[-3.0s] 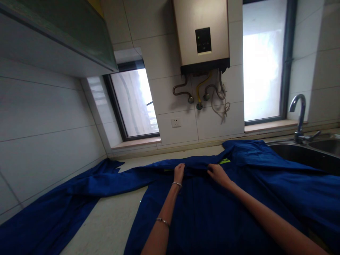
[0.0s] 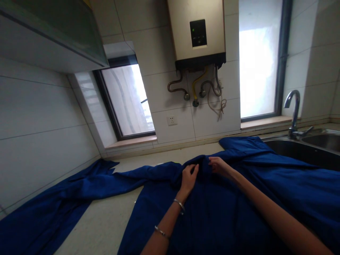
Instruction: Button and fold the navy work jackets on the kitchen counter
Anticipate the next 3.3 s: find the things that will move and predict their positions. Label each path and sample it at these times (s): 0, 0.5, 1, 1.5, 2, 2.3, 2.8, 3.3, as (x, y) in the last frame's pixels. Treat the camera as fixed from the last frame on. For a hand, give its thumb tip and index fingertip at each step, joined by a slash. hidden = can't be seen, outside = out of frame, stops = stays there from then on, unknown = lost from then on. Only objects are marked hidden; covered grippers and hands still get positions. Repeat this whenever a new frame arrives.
navy work jacket with reflective stripes: (200, 200) (200, 200) (200, 200) (198, 202) (198, 203) (196, 203) (196, 193) (196, 188)
left hand: (198, 167)/(200, 172) (203, 164)/(203, 167) (195, 153)/(195, 155) (195, 150)/(192, 152) (176, 155)/(178, 157) (176, 147)/(176, 151) (179, 145)/(180, 149) (181, 141)/(177, 137)
right hand: (209, 165)/(208, 163) (211, 177)/(211, 178) (213, 168)/(210, 164) (200, 154)/(197, 151) (195, 162)/(192, 160) (183, 165)/(183, 163) (193, 159)/(195, 152) (196, 135)/(198, 132)

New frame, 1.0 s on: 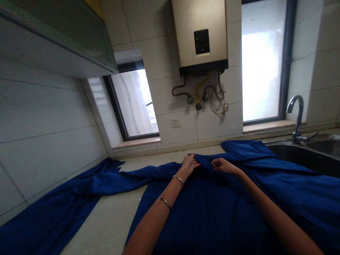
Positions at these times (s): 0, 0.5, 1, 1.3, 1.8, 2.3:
navy work jacket with reflective stripes: (201, 200) (199, 201) (198, 202) (197, 203) (197, 194) (197, 189)
left hand: (196, 155)/(197, 157) (196, 152)/(194, 155) (179, 157)/(180, 159) (179, 149)/(178, 153) (181, 147)/(182, 151) (184, 144)/(180, 140)
right hand: (214, 170)/(211, 166) (201, 156)/(199, 153) (196, 164)/(194, 162) (185, 166)/(185, 164) (195, 161)/(197, 155) (198, 138)/(200, 135)

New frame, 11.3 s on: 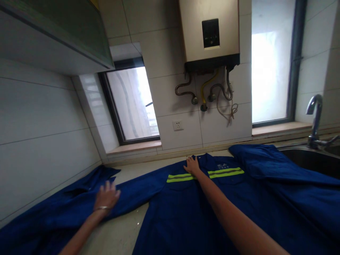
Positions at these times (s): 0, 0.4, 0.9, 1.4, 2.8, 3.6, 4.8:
navy work jacket with reflective stripes: (207, 203) (207, 200) (206, 203) (208, 205) (207, 205) (207, 205) (211, 213)
left hand: (129, 190)/(125, 183) (158, 190)/(156, 182) unknown
right hand: (183, 166)/(186, 159) (212, 160)/(213, 159) (220, 162)/(222, 157) (200, 168)/(198, 161) (192, 160)/(194, 161) (186, 167)/(189, 161) unknown

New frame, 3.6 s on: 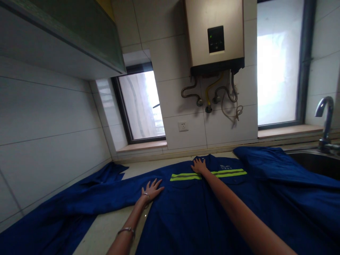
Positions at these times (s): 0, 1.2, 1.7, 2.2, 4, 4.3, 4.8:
navy work jacket with reflective stripes: (210, 203) (214, 211) (215, 212) (220, 220) (223, 229) (224, 230) (218, 218)
left hand: (163, 187)/(161, 180) (163, 187)/(162, 180) (153, 179)/(153, 177) (96, 193)/(104, 193) (176, 207)/(174, 208) (183, 212)/(172, 216) (172, 210)/(168, 210)

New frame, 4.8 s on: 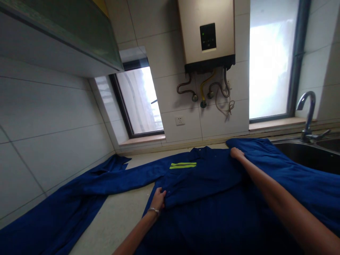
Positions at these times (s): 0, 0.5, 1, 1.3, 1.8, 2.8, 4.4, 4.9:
left hand: (168, 189)/(166, 189) (171, 184)/(165, 179) (172, 186)/(169, 179) (173, 184)/(174, 177) unknown
right hand: (231, 152)/(233, 152) (233, 152)/(233, 152) (234, 154)/(233, 154) (220, 157)/(222, 152) (225, 159)/(226, 154) (217, 158)/(222, 153) (215, 153)/(214, 152) (226, 169)/(229, 170)

